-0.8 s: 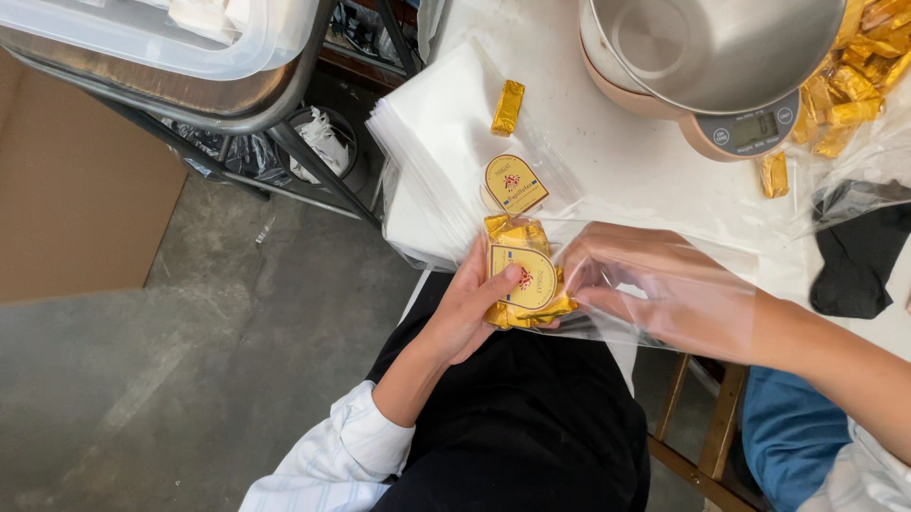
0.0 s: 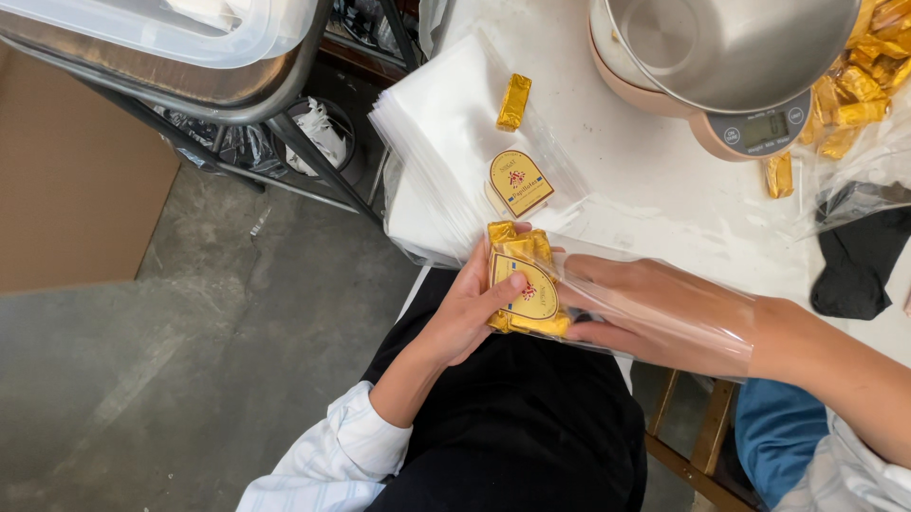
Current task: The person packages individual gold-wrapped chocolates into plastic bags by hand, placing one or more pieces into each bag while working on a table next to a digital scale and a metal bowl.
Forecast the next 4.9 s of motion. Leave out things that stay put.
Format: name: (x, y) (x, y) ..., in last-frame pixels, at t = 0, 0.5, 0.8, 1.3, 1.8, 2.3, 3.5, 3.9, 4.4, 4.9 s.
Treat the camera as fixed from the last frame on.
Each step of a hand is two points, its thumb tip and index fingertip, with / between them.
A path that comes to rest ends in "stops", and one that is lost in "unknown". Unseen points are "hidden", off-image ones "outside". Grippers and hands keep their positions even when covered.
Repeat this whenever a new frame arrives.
clear labeled bag of gold chocolates: (548, 287) (546, 287) (547, 284) (545, 278) (540, 287) (533, 284) (435, 238) (458, 237) (528, 273) (574, 310)
gold-wrapped chocolate: (514, 102) (514, 102) (514, 102) (514, 102) (514, 102) (514, 102) (577, 122) (651, 191) (628, 262) hidden
left hand: (524, 275)/(530, 228) (521, 273)/(527, 227) (519, 270)/(528, 223) (520, 272)/(521, 220) (527, 295)/(525, 227) (517, 293)/(510, 215) (391, 248)/(396, 180) (424, 250)/(413, 183) (505, 289)/(486, 208) (556, 326)/(548, 245)
right hand: (566, 338)/(573, 323) (563, 321)/(593, 318) (587, 309)/(565, 295) (608, 308)/(555, 273) (600, 359)/(534, 322) (603, 333)/(535, 289) (581, 152)/(567, 112) (657, 209)/(634, 221) (692, 310)/(607, 259) (662, 342)/(620, 326)

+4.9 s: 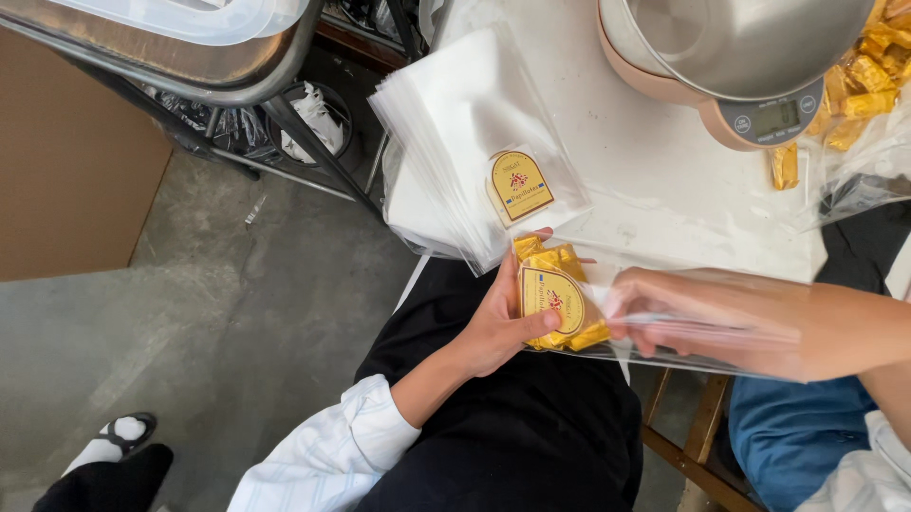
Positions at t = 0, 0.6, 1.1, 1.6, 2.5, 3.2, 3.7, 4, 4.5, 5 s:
clear labeled bag of gold chocolates: (576, 300) (569, 295) (570, 296) (571, 298) (595, 190) (627, 198) (616, 205) (622, 206) (627, 191) (634, 197)
left hand: (558, 316)/(550, 235) (548, 311)/(532, 223) (550, 311)/(531, 229) (552, 308)/(537, 231) (567, 205)/(579, 170) (637, 222)/(648, 179) (616, 233)/(624, 190) (618, 222)/(624, 202) (596, 180)/(593, 165) (589, 191)/(584, 183)
right hand: (666, 333)/(623, 317) (612, 324)/(564, 279) (649, 338)/(582, 287) (676, 361)/(595, 308) (568, 254)/(688, 170) (611, 228)/(661, 171) (614, 235)/(649, 193) (624, 225)/(647, 207) (697, 207)/(683, 175) (706, 222)/(706, 223)

